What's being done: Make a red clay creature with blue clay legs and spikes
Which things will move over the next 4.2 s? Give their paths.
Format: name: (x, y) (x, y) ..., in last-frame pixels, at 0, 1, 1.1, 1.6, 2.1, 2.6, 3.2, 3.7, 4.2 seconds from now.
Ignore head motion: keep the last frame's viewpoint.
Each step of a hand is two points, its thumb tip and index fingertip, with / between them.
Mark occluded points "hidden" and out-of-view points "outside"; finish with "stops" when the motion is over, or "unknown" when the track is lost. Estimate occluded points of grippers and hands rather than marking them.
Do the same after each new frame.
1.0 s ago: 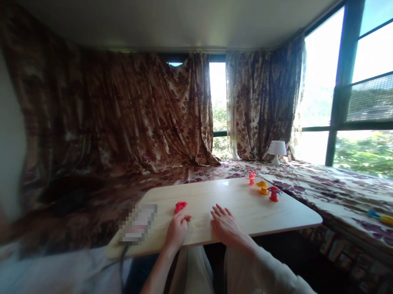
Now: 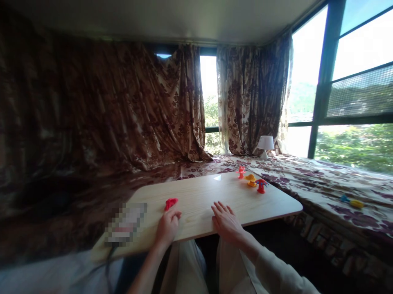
left hand: (175, 216)/(182, 215) (176, 216)/(182, 215) (176, 216)/(182, 216) (176, 215)/(182, 214) (176, 215)/(181, 215) (176, 215)/(181, 215) (176, 215)/(181, 215) (176, 215)/(181, 214) (189, 207)/(193, 203)
right hand: (213, 216)/(211, 207) (222, 217)/(216, 209) (216, 223)/(211, 214) (221, 214)/(217, 205) (214, 209)/(212, 203) (213, 207)/(210, 201) (210, 209)/(210, 201) (211, 206)/(210, 200) (207, 196)/(203, 197)

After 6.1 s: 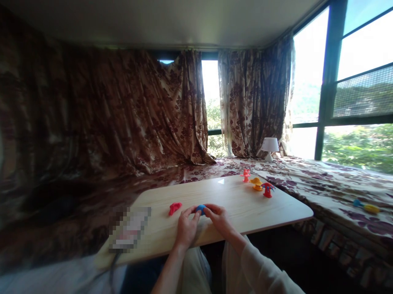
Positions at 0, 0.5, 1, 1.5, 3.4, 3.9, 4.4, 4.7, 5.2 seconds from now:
blue clay piece: (200, 209) (201, 209) (201, 210) (169, 197) (167, 205) stops
red clay lump: (175, 208) (175, 208) (175, 208) (175, 208) (194, 212) hidden hidden hidden hidden
left hand: (200, 210)/(199, 207) (200, 211)/(201, 207) (198, 211)/(197, 210) (165, 197)/(165, 196) (193, 194)/(198, 203) (192, 197)/(205, 195) (194, 195)/(203, 192) (206, 246)/(197, 218) (199, 245)/(195, 218)
right hand: (203, 208)/(200, 207) (201, 211)/(200, 208) (201, 209)/(202, 211) (205, 206)/(204, 205) (201, 203)/(199, 196) (188, 209)/(187, 195) (197, 206)/(190, 194) (227, 210)/(219, 203) (224, 207)/(221, 205)

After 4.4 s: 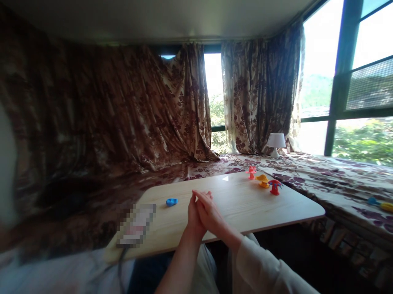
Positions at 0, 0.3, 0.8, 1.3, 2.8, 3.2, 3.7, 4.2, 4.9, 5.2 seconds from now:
left hand: (198, 193)/(208, 190) (212, 245)/(202, 216) (204, 243)/(200, 216) stops
right hand: (201, 204)/(194, 192) (233, 208)/(224, 201) (229, 205)/(226, 203) (226, 208)/(228, 204) (227, 204)/(226, 202) (222, 218)/(219, 209) (235, 216)/(231, 206) unknown

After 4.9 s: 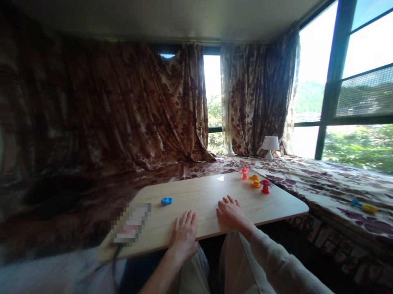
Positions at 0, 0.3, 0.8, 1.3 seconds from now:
left hand: (194, 241)/(196, 214) (190, 242)/(194, 215) (185, 245)/(191, 217) (187, 243)/(191, 217)
right hand: (219, 209)/(219, 209) (216, 210)/(216, 210) (214, 211)/(213, 211) (211, 218)/(205, 214)

